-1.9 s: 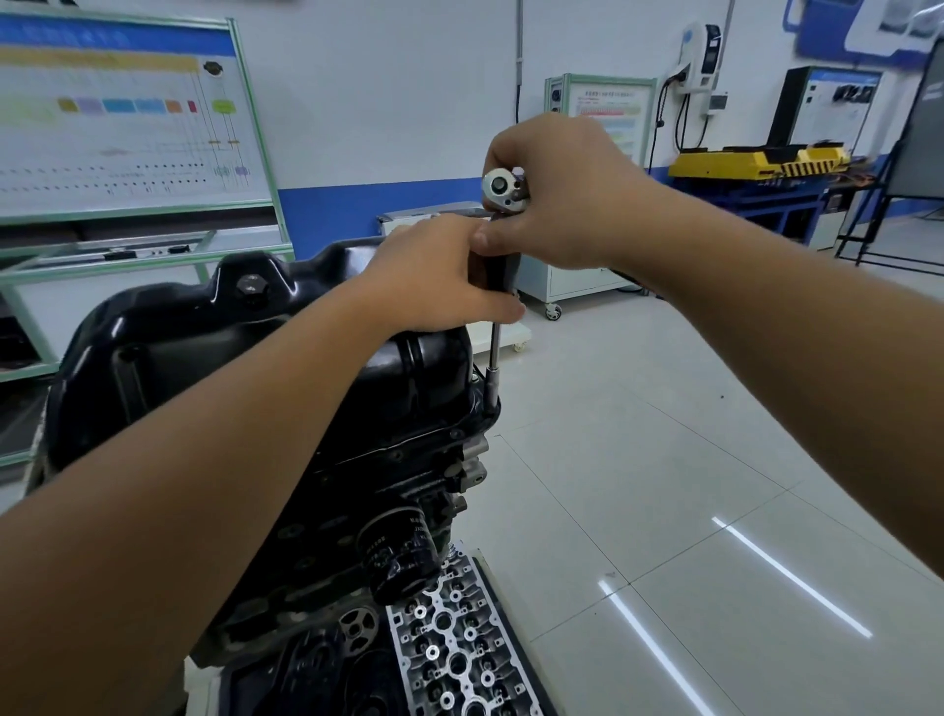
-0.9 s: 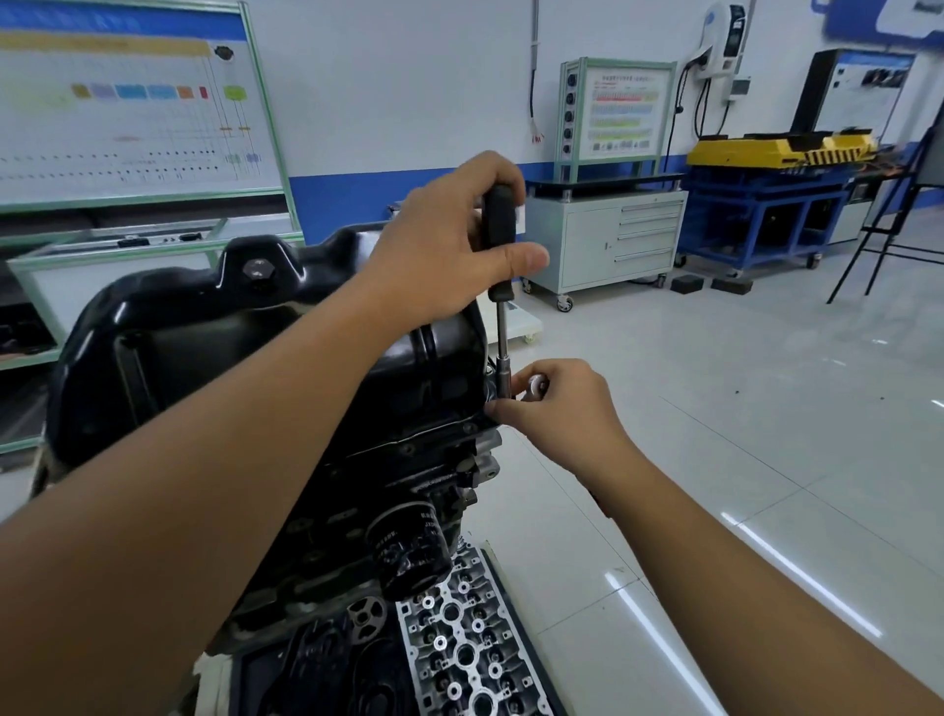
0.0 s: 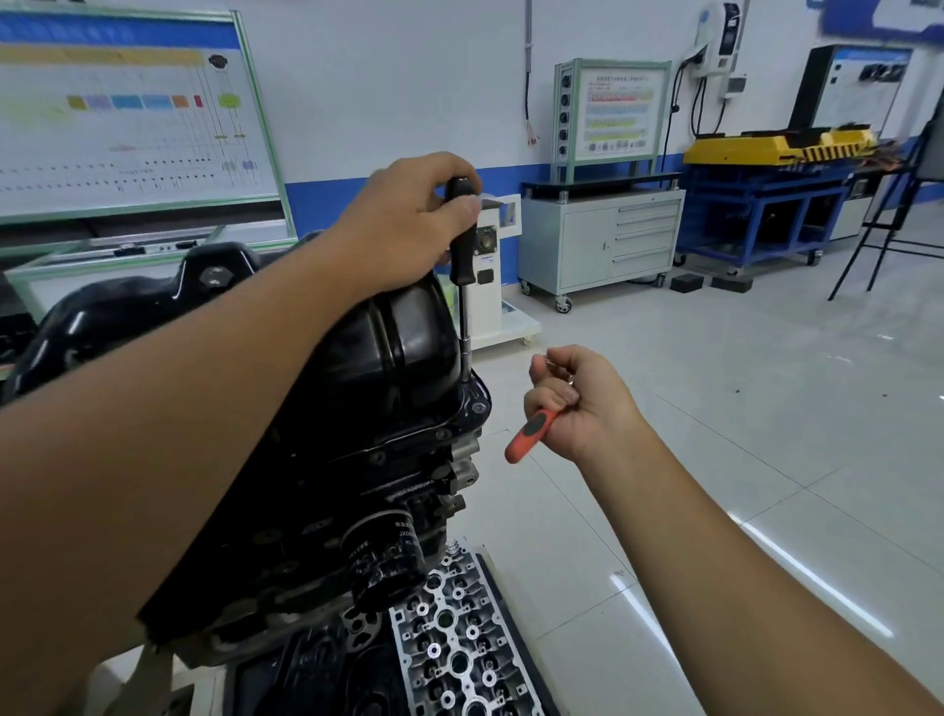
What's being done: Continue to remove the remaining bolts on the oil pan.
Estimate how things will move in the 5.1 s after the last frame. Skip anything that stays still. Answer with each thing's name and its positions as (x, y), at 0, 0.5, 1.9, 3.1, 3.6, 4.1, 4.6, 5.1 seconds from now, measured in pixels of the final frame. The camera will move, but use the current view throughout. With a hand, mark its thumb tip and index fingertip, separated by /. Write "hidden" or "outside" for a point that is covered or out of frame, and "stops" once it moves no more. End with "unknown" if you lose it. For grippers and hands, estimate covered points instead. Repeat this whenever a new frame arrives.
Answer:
red-handled ratchet wrench: (544, 415) (536, 410) (568, 189) (474, 177) (469, 163) (471, 162) (473, 162) (460, 164)
left hand: (473, 199)/(478, 197) (484, 216)/(469, 205) (490, 232)/(495, 211) (486, 231)/(467, 221) (491, 232)/(475, 227) (471, 229)/(460, 217) (476, 228)/(453, 211) (470, 232)/(447, 206)
right hand: (540, 359)/(548, 365) (546, 367)/(549, 367) (480, 172)/(483, 186) (451, 199)/(507, 204) (444, 168)/(517, 198) (449, 158)/(495, 178) (504, 180)/(490, 168) (492, 179)/(481, 174)

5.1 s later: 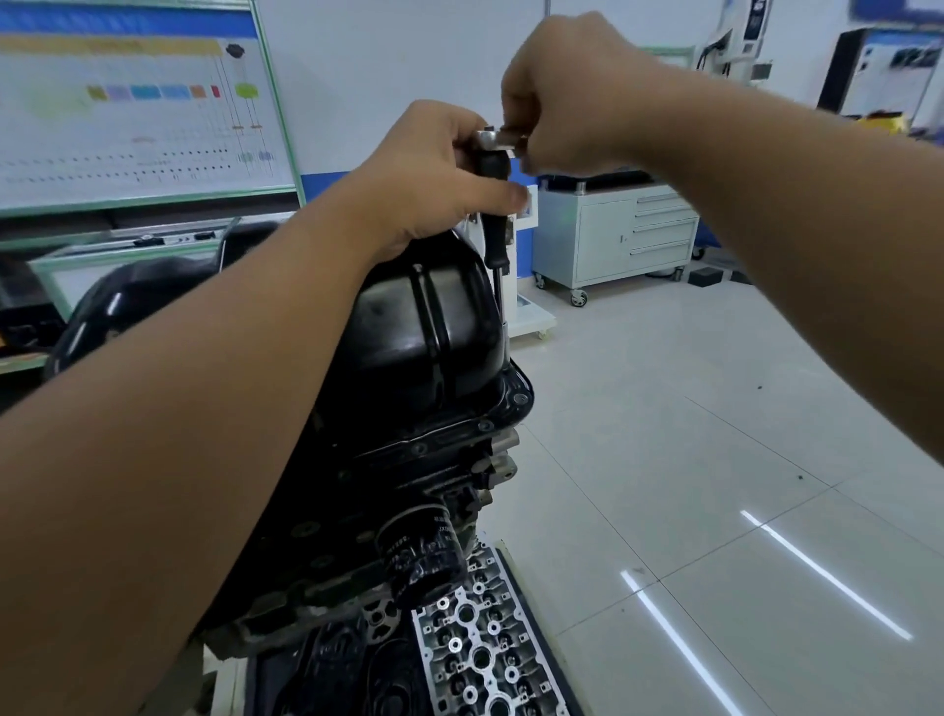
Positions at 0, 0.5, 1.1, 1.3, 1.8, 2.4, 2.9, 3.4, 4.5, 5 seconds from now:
red-handled ratchet wrench: (509, 139) (519, 146) (517, 153) (595, 180) (516, 169) (521, 124) (518, 143) (578, 154) (493, 115) (462, 140)
black-handled socket driver: (497, 258) (498, 253) (512, 199) (508, 219) (491, 200) (496, 174) (506, 186) (510, 169) (542, 199) (528, 235)
left hand: (519, 212)/(492, 186) (505, 218)/(490, 200) (516, 212)/(516, 167) (518, 199)/(503, 192) (530, 199)/(495, 189) (559, 160)/(507, 166) (531, 190)/(509, 172) (567, 182)/(507, 136) (566, 196)/(545, 204) (521, 240)/(513, 222)
right hand: (543, 156)/(532, 150) (537, 172)/(529, 153) (553, 128)/(517, 158) (552, 178)/(588, 134) (551, 161)/(522, 169) (494, 127)/(497, 135) (499, 151)/(499, 143) (543, 167)/(544, 155) (496, 132)/(446, 103) (482, 151)/(417, 130)

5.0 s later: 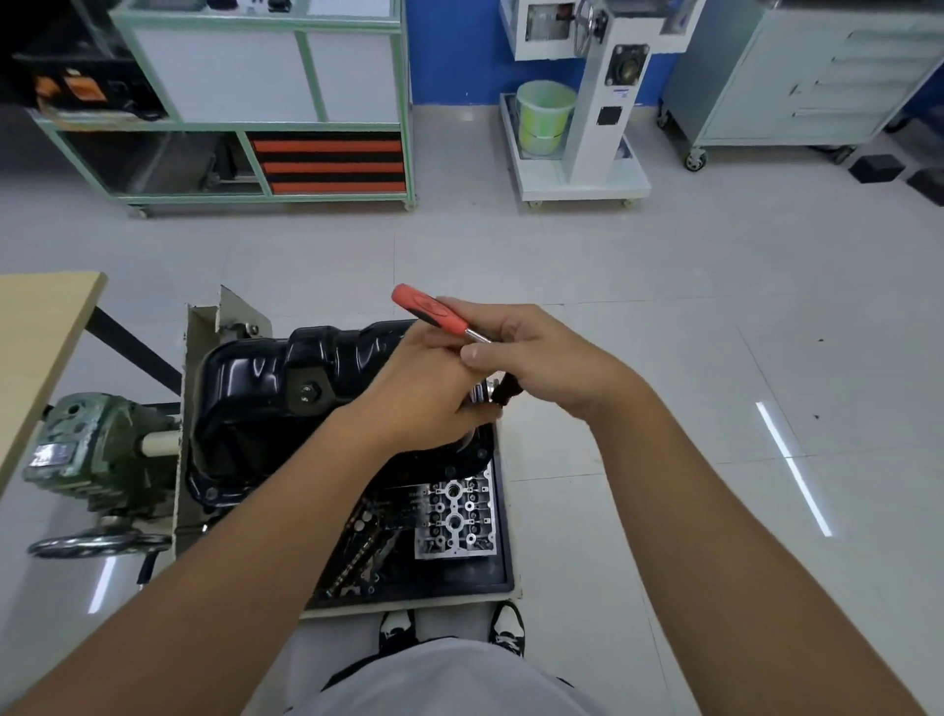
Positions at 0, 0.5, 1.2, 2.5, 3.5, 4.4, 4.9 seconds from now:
red-handled ratchet wrench: (463, 332) (440, 345) (533, 317) (555, 419) (536, 393) (549, 338) (532, 305)
black-handled socket driver: (503, 393) hidden hidden (486, 389) (475, 368) (481, 371) (481, 373)
left hand: (493, 401)/(501, 368) (493, 394)/(506, 384) (480, 399)/(504, 414) (489, 387)/(510, 385) (493, 372)/(495, 362) (504, 380)/(495, 376) (501, 383)/(496, 378)
right hand: (472, 355)/(432, 308) (454, 368)/(415, 326) (503, 318)/(514, 276) (491, 362)/(512, 410) (524, 403)/(543, 403) (565, 338)/(558, 342) (559, 282)/(558, 283)

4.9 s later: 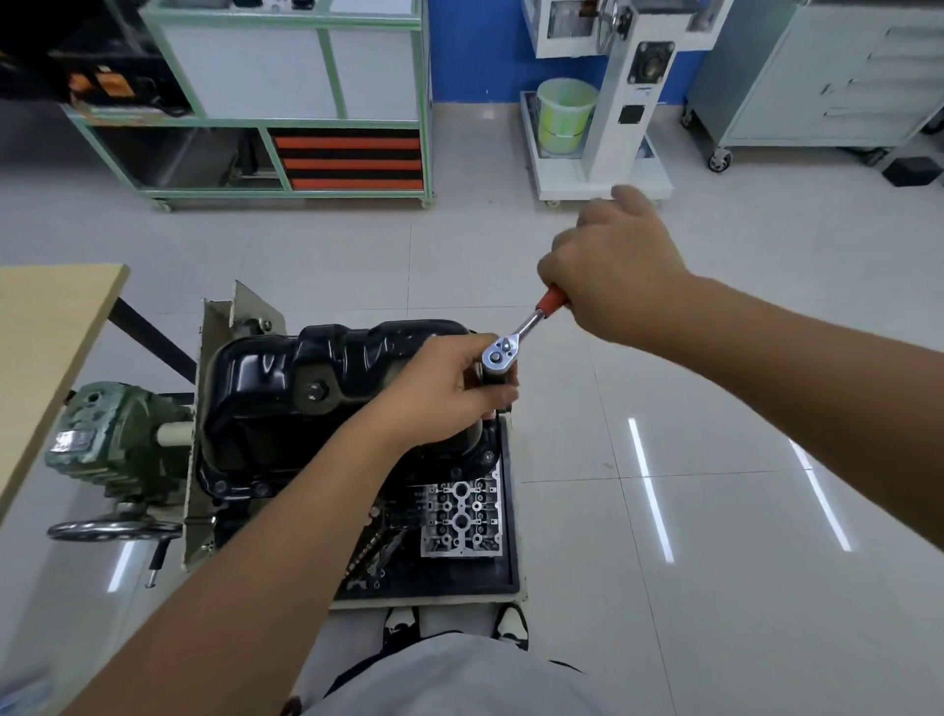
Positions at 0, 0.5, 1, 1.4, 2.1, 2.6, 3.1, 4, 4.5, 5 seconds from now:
red-handled ratchet wrench: (544, 309) (584, 383) (610, 292) (531, 475) (534, 381) (530, 403) (515, 417) (517, 428) (508, 423) (511, 417)
black-handled socket driver: (490, 376) (502, 371) (499, 366) (496, 356) (508, 378) (502, 379) (503, 390) (507, 384) (497, 389) (455, 337)
left hand: (510, 387)/(505, 382) (510, 384)/(518, 366) (507, 381)/(504, 347) (503, 353)/(499, 338) (517, 385)/(501, 365) (517, 400)/(534, 364) (505, 410)/(528, 383) (511, 397)/(525, 371) (494, 399)/(519, 379) (471, 331)/(446, 321)
right hand: (572, 286)/(571, 287) (505, 374)/(538, 386) (564, 232)/(574, 277) (519, 426)/(509, 416) (494, 396)/(498, 402) (492, 388)/(483, 395) (485, 406)/(481, 411) (496, 436)/(484, 416) (492, 427)/(484, 415) (499, 415)/(494, 411)

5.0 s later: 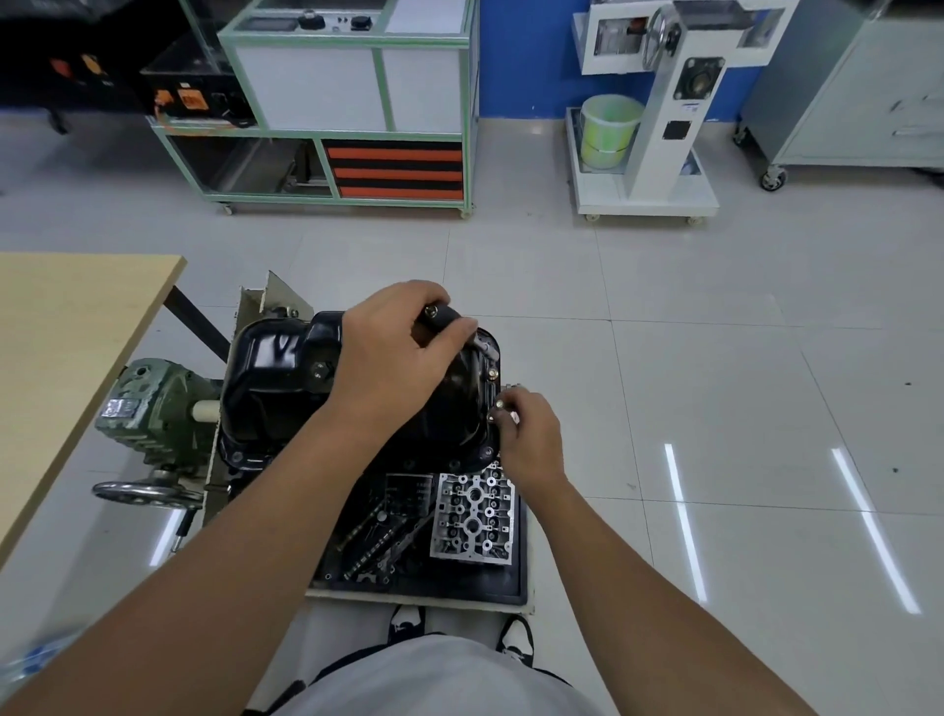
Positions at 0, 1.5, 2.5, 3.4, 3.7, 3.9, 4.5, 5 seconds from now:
red-handled ratchet wrench: (512, 415) (556, 383) (579, 383) (557, 367) (551, 361) (555, 358) (540, 376) (542, 373)
black-handled socket driver: (448, 325) (481, 323) (499, 321) stops
left hand: (464, 320)/(441, 309) (478, 316)/(465, 299) (498, 322)/(512, 287) (518, 338)/(524, 317) (516, 336)/(520, 323) (510, 334)/(518, 324) (512, 334)/(526, 310) (509, 336)/(505, 318)
right hand: (501, 411)/(495, 407) (572, 317)/(560, 325) (583, 314)/(562, 317) (506, 306)/(517, 303) (502, 306)/(511, 300) (505, 304)/(514, 298) (512, 300)/(527, 314) (493, 311)/(520, 330)

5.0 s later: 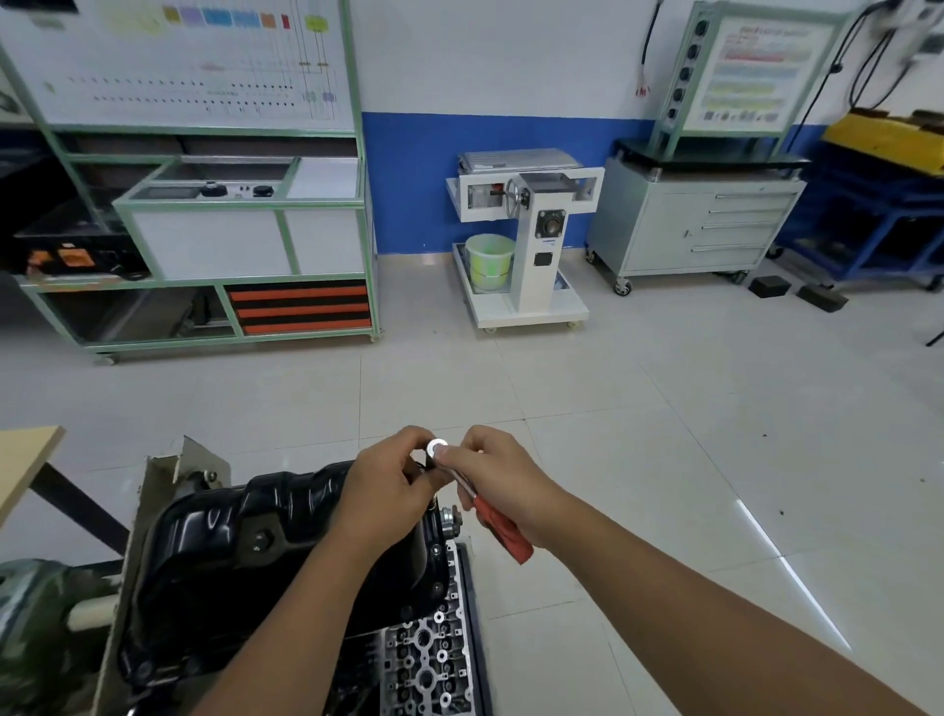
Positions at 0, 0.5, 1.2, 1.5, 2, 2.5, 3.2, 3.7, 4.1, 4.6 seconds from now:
red-handled ratchet wrench: (481, 503) (485, 422) (454, 494) (451, 445) (444, 450) (447, 409) (464, 480) (426, 493) (452, 489) (475, 482)
black-handled socket driver: (432, 464) (427, 463) (413, 459) (435, 482) (414, 462) (429, 453) (426, 454) (419, 455) (412, 456) (423, 455)
left hand: (446, 473)/(440, 457) (446, 469)/(442, 452) (431, 465)/(443, 449) (422, 456)/(433, 442) (441, 462)/(435, 457) (446, 461)/(438, 452) (439, 460)/(442, 455) (421, 467)/(434, 458) (434, 466)/(435, 461) (445, 462)/(444, 443)
right hand: (430, 456)/(456, 467) (475, 437)/(527, 419) (442, 490)/(471, 467) (465, 421)/(463, 425) (457, 449)/(463, 446) (471, 394)/(470, 400) (417, 434)/(459, 454) (405, 475)/(432, 480) (439, 494)/(475, 479) (428, 430)/(453, 449)

